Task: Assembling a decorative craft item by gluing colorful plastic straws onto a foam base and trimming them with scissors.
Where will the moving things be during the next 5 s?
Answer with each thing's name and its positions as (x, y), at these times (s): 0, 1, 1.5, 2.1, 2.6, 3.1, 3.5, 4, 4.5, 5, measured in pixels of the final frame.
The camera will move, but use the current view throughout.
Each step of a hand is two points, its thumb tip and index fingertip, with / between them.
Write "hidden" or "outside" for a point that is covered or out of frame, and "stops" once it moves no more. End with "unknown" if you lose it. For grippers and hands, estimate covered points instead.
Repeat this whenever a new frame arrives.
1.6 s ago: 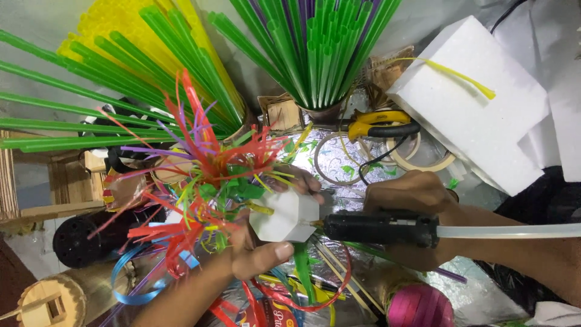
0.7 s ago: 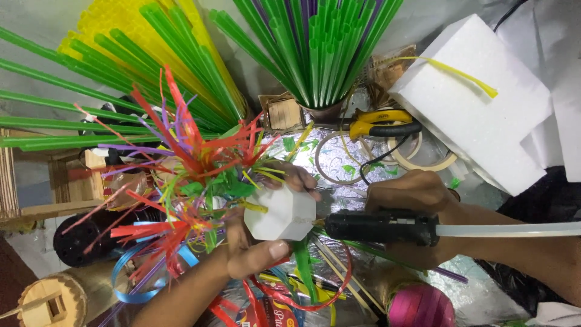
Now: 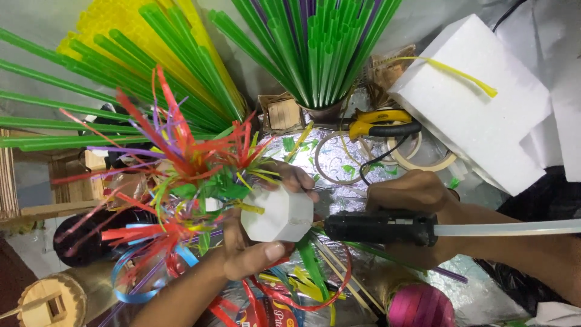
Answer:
white foam base with straw flowers: (277, 213) (294, 216) (278, 215) (201, 223) (204, 232) (229, 229) (238, 233) (268, 217) (294, 204) (290, 210)
black hot glue gun: (378, 228) (383, 229) (377, 227) (320, 194) (282, 149) (284, 144) (291, 147) stops
purple plastic straw: (436, 270) (436, 270) (436, 270) (436, 270) (436, 270) (436, 270) (436, 270) (348, 217) (332, 201) (313, 212)
left hand: (277, 247)/(296, 192) (298, 244)/(311, 213) (279, 249)/(296, 193) (201, 266)/(181, 199) (205, 276)/(199, 199) (229, 267)/(219, 206) (238, 271)/(236, 207) (267, 254)/(272, 190) (288, 238)/(287, 182) (289, 236)/(291, 195)
right hand: (374, 241)/(381, 228) (378, 235)/(376, 225) (373, 241)/(376, 230) (339, 216)/(331, 183) (297, 168)/(297, 131) (332, 152)/(311, 152) (346, 184)/(336, 188) (368, 234)/(361, 225) (383, 217)/(364, 209) (348, 223)/(336, 212)

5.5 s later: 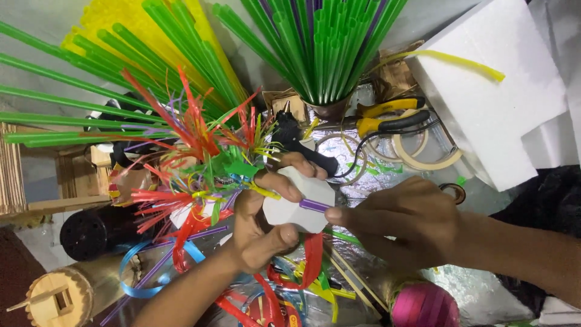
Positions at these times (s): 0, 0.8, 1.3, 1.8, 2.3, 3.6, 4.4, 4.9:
white foam base with straw flowers: (298, 201) (301, 200) (306, 202) (308, 202) (312, 204) (311, 200) (306, 204) (306, 205)
purple plastic straw: (318, 207) (317, 203) (324, 205) (330, 208) (337, 211) (351, 207) (354, 218) (350, 220)
left hand: (295, 231)/(296, 200) (295, 223)/(298, 196) (307, 224)/(309, 202) (309, 227)/(313, 207) (316, 232)/(318, 210) (316, 224)/(315, 204) (320, 218)/(306, 190) (313, 215)/(306, 189)
right hand: (355, 221)/(336, 214) (349, 224)/(332, 212) (348, 217)/(331, 212) (344, 222)/(345, 211) (342, 218)/(347, 212) (345, 214)/(345, 204) (341, 225)/(345, 216) (339, 226)/(341, 217)

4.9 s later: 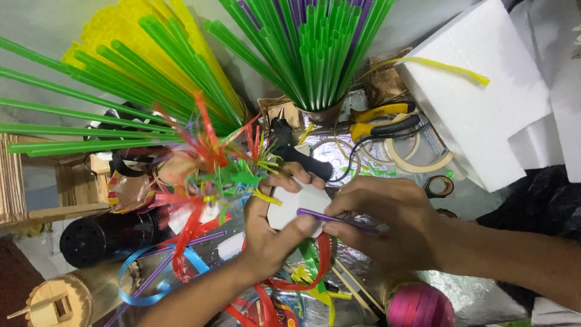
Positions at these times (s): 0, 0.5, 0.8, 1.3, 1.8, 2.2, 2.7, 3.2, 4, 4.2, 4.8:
white foam base with straw flowers: (299, 208) (294, 209) (295, 212) (298, 213) (283, 202) (253, 199) (269, 206) (264, 205) (265, 207) (263, 210) (269, 206)
purple plastic straw: (336, 220) (325, 222) (331, 224) (342, 222) (330, 207) (333, 174) (343, 178) (336, 170) (326, 155) (327, 155) (364, 148)
black-handled scissors: (438, 189) (438, 189) (438, 189) (438, 189) (438, 189) (438, 189) (399, 201) (401, 211) (342, 231) (325, 234) (312, 219)
left hand: (305, 217)/(299, 192) (281, 215)/(287, 196) (283, 224)/(289, 202) (289, 226)/(290, 205) (269, 213)/(266, 189) (224, 203)/(233, 181) (243, 208)/(249, 191) (232, 200)/(244, 187) (244, 220)/(242, 202) (240, 223)/(237, 206) (263, 225)/(259, 180)
right hand: (330, 227)/(333, 219) (328, 230)/(327, 225) (328, 230)/(327, 223) (330, 229)/(333, 224) (339, 215)/(333, 206) (419, 237)/(401, 216) (435, 218)/(407, 197) (438, 236)/(412, 203) (369, 262)/(338, 243) (352, 297)/(324, 236) (337, 290)/(311, 234)

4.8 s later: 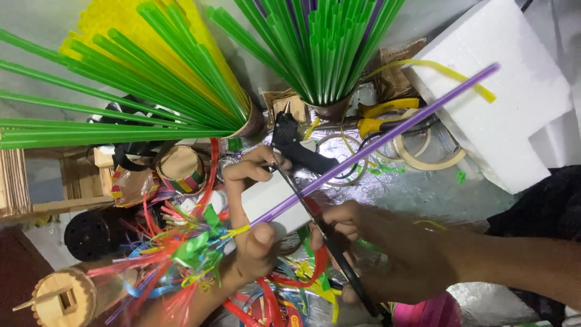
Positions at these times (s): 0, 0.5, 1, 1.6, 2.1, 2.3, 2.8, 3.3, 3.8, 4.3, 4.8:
white foam base with straw flowers: (274, 205) (280, 191) (279, 198) (282, 208) (285, 204) (286, 206) (288, 201) (289, 200) (285, 195) (283, 197) (308, 198)
purple plastic straw: (374, 145) (413, 134) (423, 193) (421, 244) (423, 208) (424, 212) (423, 185) (413, 173) (378, 215) stops
black-handled scissors: (320, 223) (316, 204) (317, 210) (315, 217) (318, 209) (322, 213) (325, 211) (325, 211) (348, 196) (381, 203) (339, 175)
left hand: (267, 226)/(263, 177) (269, 212)/(270, 171) (256, 218)/(276, 162) (253, 202)/(285, 181) (251, 197)/(283, 177) (254, 202)/(283, 179) (287, 210)/(284, 180) (292, 207)/(284, 178) (285, 204)/(279, 174) (245, 171)/(278, 166) (289, 188)/(300, 167)
right hand: (343, 293)/(317, 234) (346, 262)/(326, 200) (353, 244)/(337, 195) (345, 215)/(338, 190) (347, 212)/(336, 187) (349, 217)/(334, 189) (333, 242)/(319, 198) (338, 237)/(322, 210) (334, 246)/(345, 224) (392, 257)/(389, 196) (333, 224)/(336, 167)

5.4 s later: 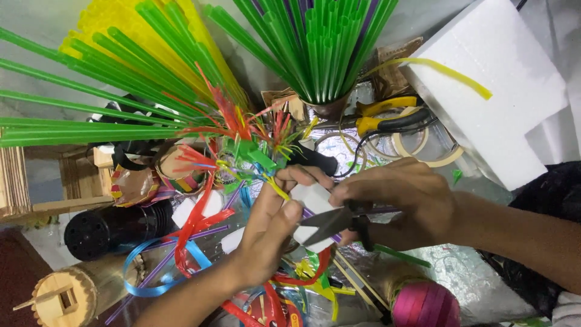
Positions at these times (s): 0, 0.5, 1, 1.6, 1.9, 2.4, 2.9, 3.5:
white foam base with straw flowers: (314, 216) (313, 210) (324, 207) (270, 223) (258, 208) (270, 200) stops
black-handled scissors: (345, 219) (340, 245) (348, 248) (343, 216) (334, 213) (335, 196) (332, 203) (333, 201)
left hand: (295, 206)/(313, 185) (327, 228)/(321, 187) (335, 232)/(330, 190) (280, 252)/(263, 193) (253, 238)/(247, 182) (267, 257)/(261, 161) (261, 257)/(256, 163) (261, 246)/(261, 166)
right hand: (342, 244)/(340, 195) (373, 248)/(344, 212) (377, 250)/(354, 213) (354, 243)/(357, 196) (355, 231)/(348, 194) (361, 249)/(343, 186) (356, 265)/(332, 201) (355, 262)/(333, 199)

